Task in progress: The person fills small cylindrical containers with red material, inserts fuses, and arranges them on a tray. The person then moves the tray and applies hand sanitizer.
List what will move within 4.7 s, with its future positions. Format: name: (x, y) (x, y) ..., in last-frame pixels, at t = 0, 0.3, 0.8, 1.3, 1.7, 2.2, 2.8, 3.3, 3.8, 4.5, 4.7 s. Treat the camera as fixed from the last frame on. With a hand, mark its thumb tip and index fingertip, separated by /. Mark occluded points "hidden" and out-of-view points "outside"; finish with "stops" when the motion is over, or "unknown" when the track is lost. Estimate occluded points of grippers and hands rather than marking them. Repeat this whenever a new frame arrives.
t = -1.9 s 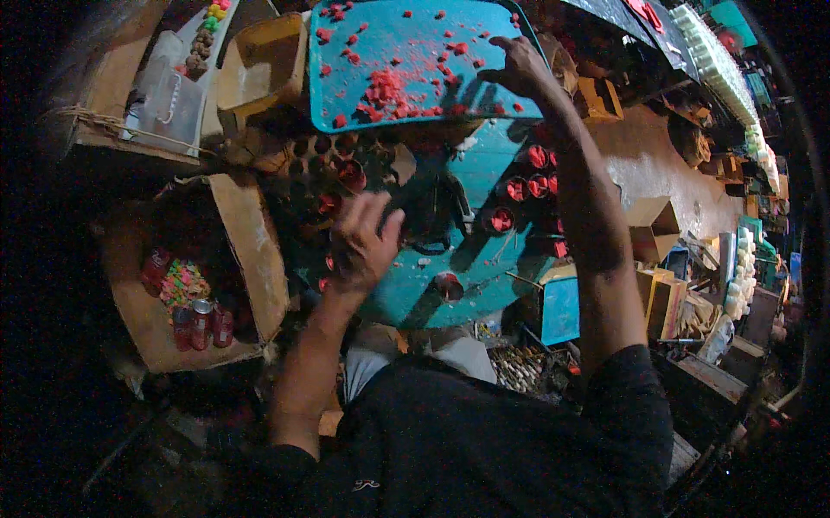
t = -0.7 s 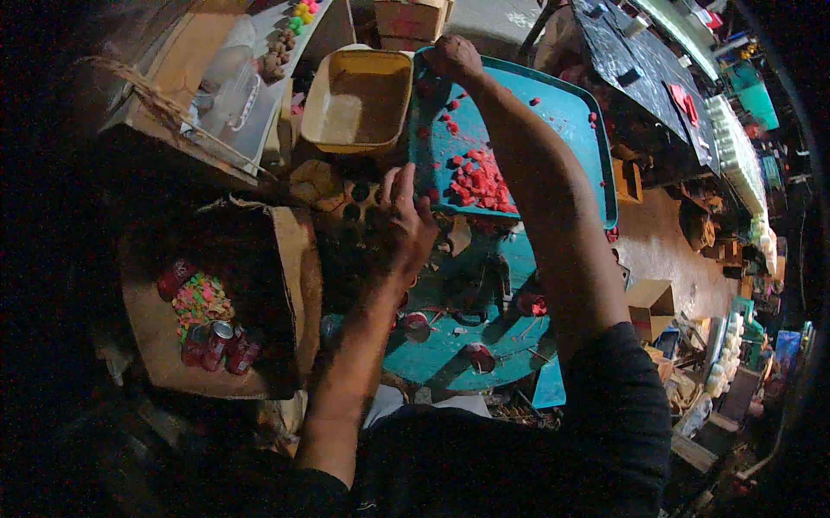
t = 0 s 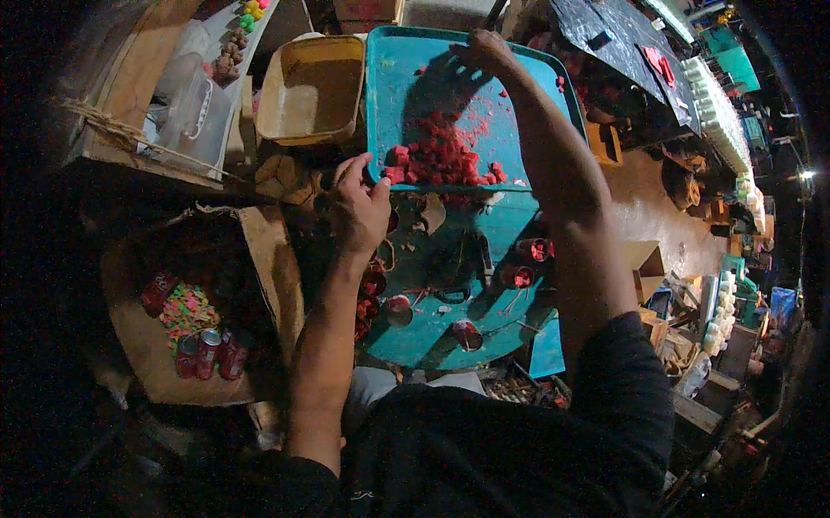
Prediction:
left hand: (389, 177)/(373, 153) (372, 181)/(359, 161) (381, 171)/(385, 148) (412, 161)/(408, 150) (424, 143)/(424, 129) (445, 89)/(435, 66) (456, 361)/(455, 354) (455, 351)/(457, 345) (453, 353)/(456, 342) (453, 346)/(459, 336) (453, 345)/(461, 335)
right hand: (456, 51)/(469, 46) (377, 118)/(379, 108) (455, 156)/(465, 139) (446, 171)/(438, 142) (438, 142)/(428, 132) (480, 95)/(452, 94) (530, 280)/(513, 287) (500, 312)/(484, 316) (493, 318)/(481, 322) (495, 326)/(481, 327) (496, 326)/(481, 326)

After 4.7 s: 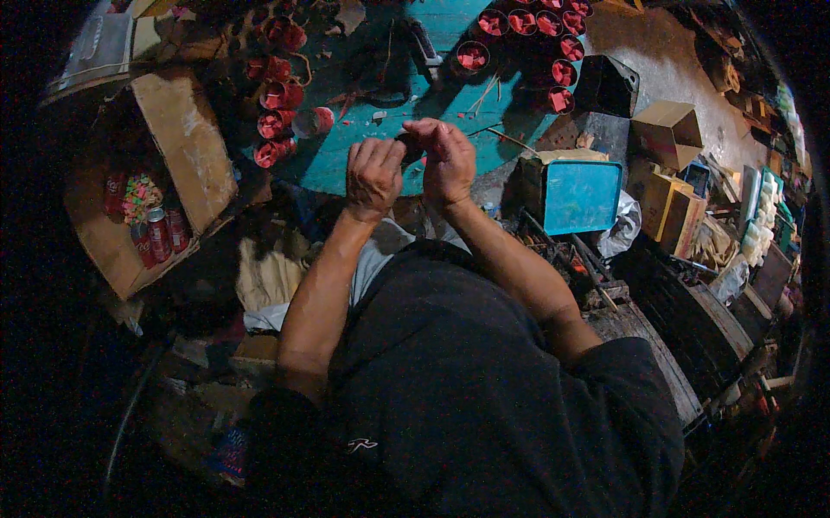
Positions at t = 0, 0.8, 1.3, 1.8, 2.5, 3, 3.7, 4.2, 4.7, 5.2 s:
left hand: (396, 161)/(401, 144) (402, 171)/(413, 131) (408, 168)/(408, 146) (403, 159)/(400, 143) outside outside outside outside outside outside
right hand: (441, 123)/(421, 126) (440, 182)/(449, 170) (424, 170)/(428, 155) (425, 127)/(432, 108) outside outside outside outside outside outside

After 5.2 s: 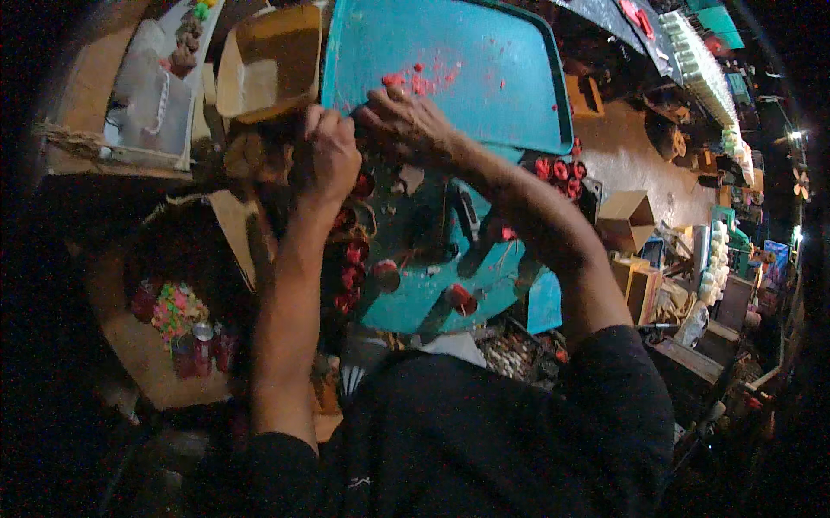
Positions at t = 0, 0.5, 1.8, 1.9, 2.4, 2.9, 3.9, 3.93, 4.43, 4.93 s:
small cylindrical container: (462, 299) (462, 299) (462, 299) (462, 299) (459, 301) (465, 305) (458, 299) (458, 299) (453, 298) (441, 293)
left hand: (345, 131)/(347, 128) (343, 135)/(340, 133) (451, 319)/(453, 304) (451, 318)/(453, 306) (445, 325)/(457, 310) (457, 292)/(462, 285) (437, 305)/(447, 283) (436, 306)/(446, 283) (450, 305)/(453, 280) (435, 302)/(436, 273)
right hand: (374, 135)/(363, 110) (381, 145)/(370, 129) (514, 285)/(505, 291) (509, 282)/(497, 287) (491, 280)/(481, 282) (457, 315)/(464, 304) (480, 313)/(484, 295) (479, 313)/(485, 296) (482, 291)/(485, 281) (464, 281)/(465, 276)

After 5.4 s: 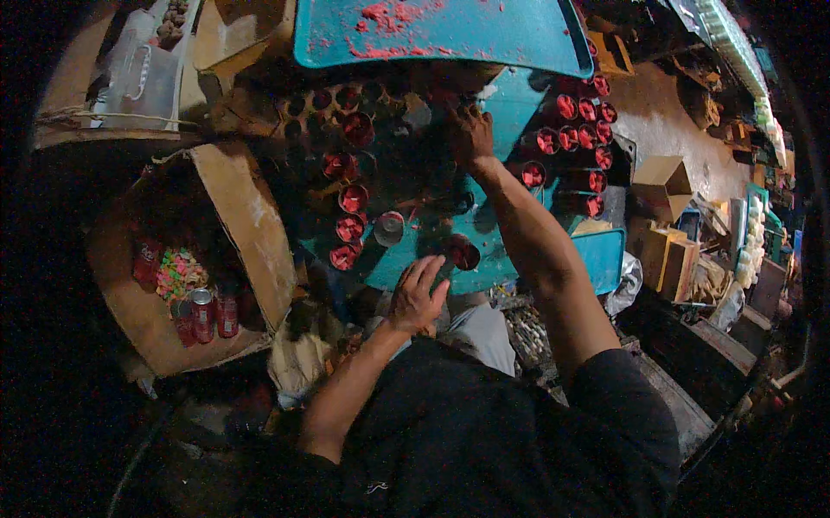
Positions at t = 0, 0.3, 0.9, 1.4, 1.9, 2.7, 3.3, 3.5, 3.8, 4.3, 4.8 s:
left hand: (444, 282)/(439, 257) (400, 228)/(389, 210) (338, 58)/(383, 54) (354, 70)/(390, 58) (314, 111)/(304, 105) (438, 249)/(435, 238) (451, 271)/(451, 264) (462, 270)/(460, 266) (326, 164)/(325, 160) (328, 100)/(323, 75) (325, 104)/(324, 89)
right hand: (451, 126)/(448, 109) (469, 211)/(469, 200) (364, 3)/outside (373, 45)/(381, 38) (471, 75)/(468, 63) (490, 269)/(493, 257) (471, 263)/(471, 256) (478, 248)/(479, 243) (417, 113)/(416, 105) (397, 84)/(397, 80) (392, 95)/(392, 90)

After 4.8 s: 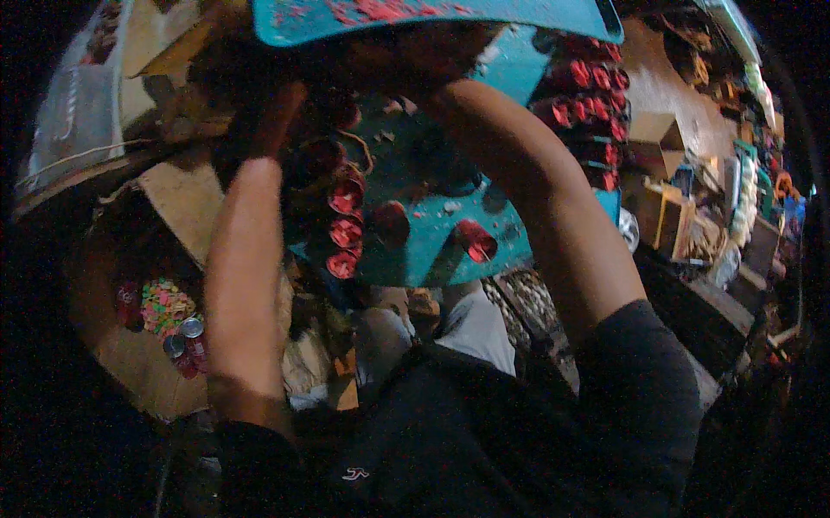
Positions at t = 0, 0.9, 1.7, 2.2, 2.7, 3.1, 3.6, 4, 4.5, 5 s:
small cylindrical container: (475, 241) (474, 241) (575, 231) (563, 151) (562, 142) (567, 142) (567, 142) (559, 141) stops
small cylindrical container: (545, 151) (545, 151) (545, 151) (545, 151) (545, 151) (556, 149) (556, 145) (562, 145) stops
thin wooden sticks: (544, 179) (544, 179) (543, 165) (519, 181) (502, 200) (515, 207) stops
left hand: (305, 76)/(301, 58) (458, 260)/(465, 238) (525, 191)/(546, 171) (499, 198)/(503, 176) (481, 200)/(482, 186) (529, 154)/(522, 130) (525, 153)/(517, 130) (524, 150)/(516, 129) (504, 132)/(506, 100) (511, 117)/(529, 83)
right hand: (385, 59)/(385, 54) (479, 266)/(486, 238) (554, 227)/(583, 214) (545, 149)/(572, 147) (542, 142)/(570, 145) (539, 150)/(572, 146) (537, 159)/(562, 154) (567, 183)/(594, 178) (597, 172)/(601, 160) (594, 128)/(602, 115)

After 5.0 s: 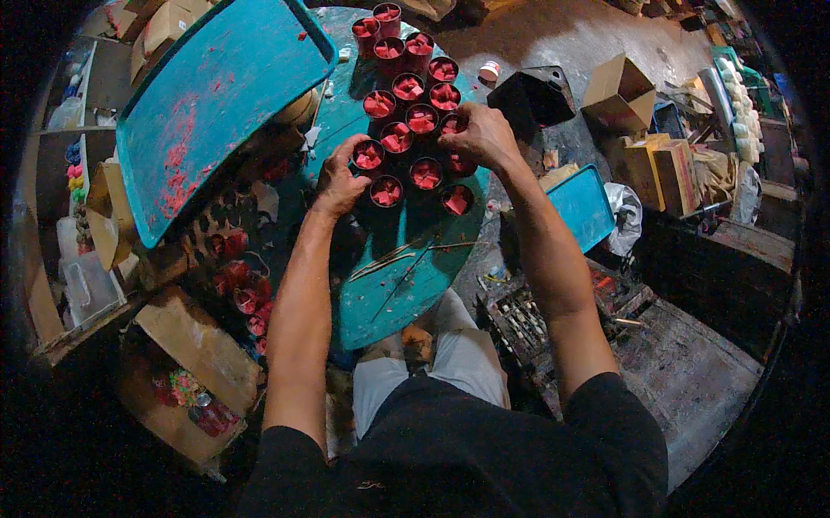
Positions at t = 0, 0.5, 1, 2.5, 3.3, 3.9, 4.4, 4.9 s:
large teal tray: (215, 110) (215, 110) (215, 110) (406, 284) (435, 362) (413, 333) (411, 324) (392, 294)
left hand: (369, 174)/(365, 135) (388, 162)/(363, 123) (399, 149)/(377, 125) (357, 398)/(354, 385) (363, 382)/(364, 388) (356, 379)/(363, 384) (354, 368)/(359, 369) (327, 340)/(331, 344)
right hand: (446, 139)/(461, 115) (453, 131)/(473, 118) (443, 131)/(467, 118) (615, 264)/(604, 265) (548, 310)/(547, 317) (503, 254)/(510, 257) (499, 250)/(505, 256) (474, 228)/(486, 232)

